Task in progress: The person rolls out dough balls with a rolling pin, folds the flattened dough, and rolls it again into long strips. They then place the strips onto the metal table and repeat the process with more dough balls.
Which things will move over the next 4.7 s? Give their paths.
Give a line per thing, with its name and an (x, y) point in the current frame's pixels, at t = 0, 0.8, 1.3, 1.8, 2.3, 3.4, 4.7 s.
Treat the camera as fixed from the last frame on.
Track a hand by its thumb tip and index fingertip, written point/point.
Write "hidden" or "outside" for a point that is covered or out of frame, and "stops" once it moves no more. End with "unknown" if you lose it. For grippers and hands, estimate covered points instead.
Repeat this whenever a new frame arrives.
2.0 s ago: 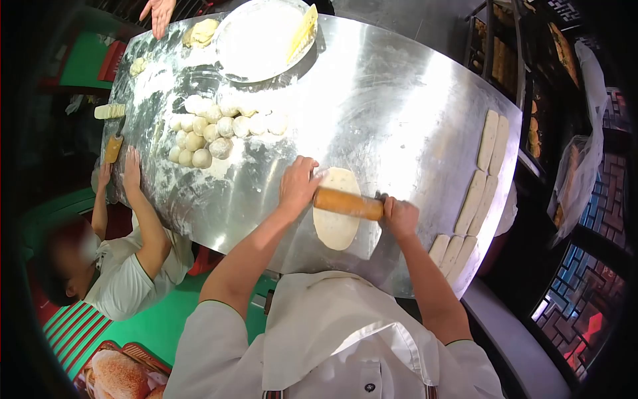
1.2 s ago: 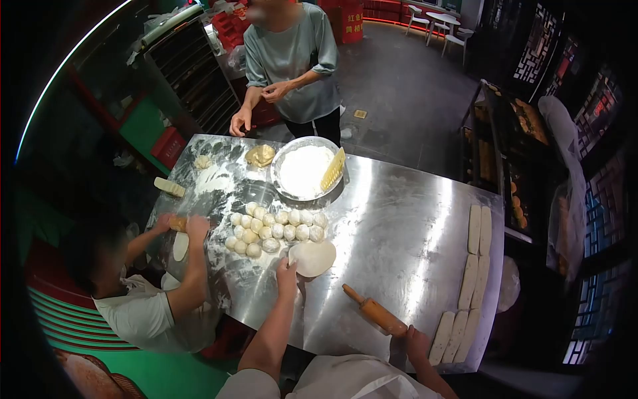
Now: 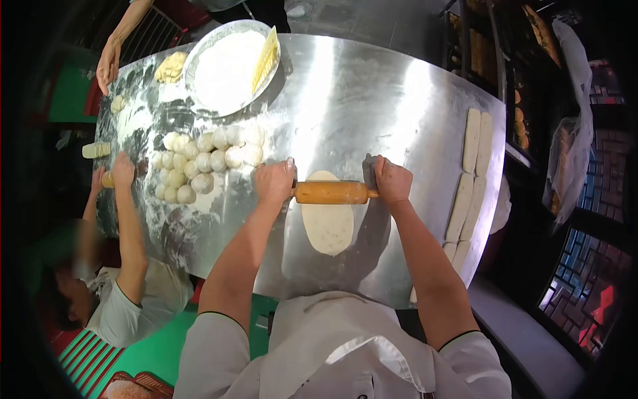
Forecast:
wooden rolling pin: (331, 193) (331, 268) (328, 179) (326, 269) (335, 205) (330, 186) (390, 216)
flattened speckled dough piece: (327, 212) (327, 212) (327, 212) (327, 212) (327, 212) (327, 212) (333, 246)
left hand: (292, 163)/(285, 176) (295, 259)/(293, 261) (291, 153)/(284, 161) (291, 269)/(289, 265) (298, 183)/(291, 194) (292, 161)/(285, 171) (327, 240)/(326, 237)
right hand: (378, 160)/(382, 172) (369, 254)/(373, 261) (372, 149)/(378, 164) (363, 261)/(366, 265) (375, 185)/(380, 196) (371, 163)/(376, 173) (400, 246)/(393, 260)

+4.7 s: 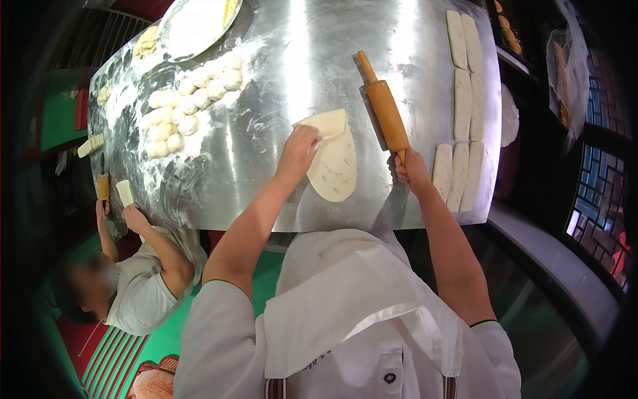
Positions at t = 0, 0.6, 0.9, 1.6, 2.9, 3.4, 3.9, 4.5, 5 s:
wooden rolling pin: (387, 116) (387, 116) (387, 116) (387, 116) (386, 116) (385, 115) (322, 156) (300, 140) (307, 180)
flattened speckled dough piece: (331, 157) (330, 161) (330, 155) (327, 147) (335, 164) (300, 175) (301, 166) stops
left hand: (320, 144)/(317, 139) (329, 192)/(329, 186) (326, 183)/(325, 179) (338, 191)/(342, 169) (330, 173)/(321, 156) (301, 188)/(290, 189) (261, 174)/(247, 154) (251, 126)/(250, 142) (263, 175)/(263, 181)
right hand: (405, 147)/(400, 163) (406, 146)/(400, 162) (406, 146)/(399, 162) (406, 147)/(400, 162) (404, 146)/(398, 163) (403, 147)/(397, 163) (368, 152)/(374, 164) (336, 111)/(349, 122) (343, 153)/(351, 160)

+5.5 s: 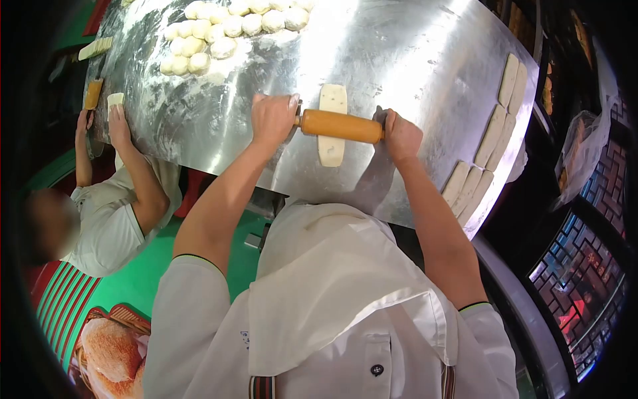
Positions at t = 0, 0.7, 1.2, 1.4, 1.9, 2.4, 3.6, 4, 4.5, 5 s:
wooden rolling pin: (341, 126) (334, 159) (345, 94) (341, 127) (337, 180) (342, 107) (397, 79) stops
flattened speckled dough piece: (332, 125) (332, 125) (332, 125) (332, 125) (332, 125) (332, 125) (335, 136) (346, 144) (468, 134) (481, 130)
left hand: (297, 98)/(289, 110) (291, 140)/(286, 149) (303, 55)/(293, 67) (298, 97)/(289, 110) (299, 171)/(293, 176) (298, 71)/(290, 81) (332, 103)/(329, 91) (355, 133)/(352, 123) (483, 108)/(476, 105) (491, 107)/(487, 102)
right hand: (388, 111)/(390, 123) (378, 148)/(380, 159) (394, 67)/(398, 81) (385, 107)/(388, 118) (376, 171)/(380, 178) (387, 101)/(392, 117) (339, 190)/(327, 191) (363, 159)/(367, 149) (463, 167)/(466, 158) (476, 159)/(477, 152)

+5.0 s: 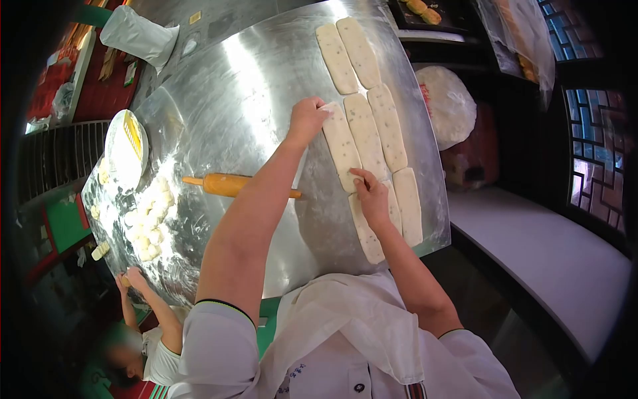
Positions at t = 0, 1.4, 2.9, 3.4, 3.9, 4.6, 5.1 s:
wooden rolling pin: (235, 186) (235, 186) (260, 178) (257, 180) (258, 185) (257, 196) (268, 223)
flattened speckled dough piece: (342, 147) (337, 159) hidden hidden hidden hidden hidden
floured dough ball: (155, 237) (155, 237) (184, 251) (180, 236) (176, 252) (228, 265) (232, 262)
left hand: (331, 114)/(326, 112) (263, 241)/(264, 231) (190, 249)/(178, 244) (192, 235)/(178, 228) (187, 249)/(173, 247) (251, 265)/(233, 253) (250, 250)/(229, 233)
right hand: (356, 182)/(353, 173) (308, 153)/(311, 122) (285, 210)/(295, 208) (281, 216)/(291, 206) (283, 216)/(294, 206) (285, 219)/(293, 209) (292, 249)/(301, 229)

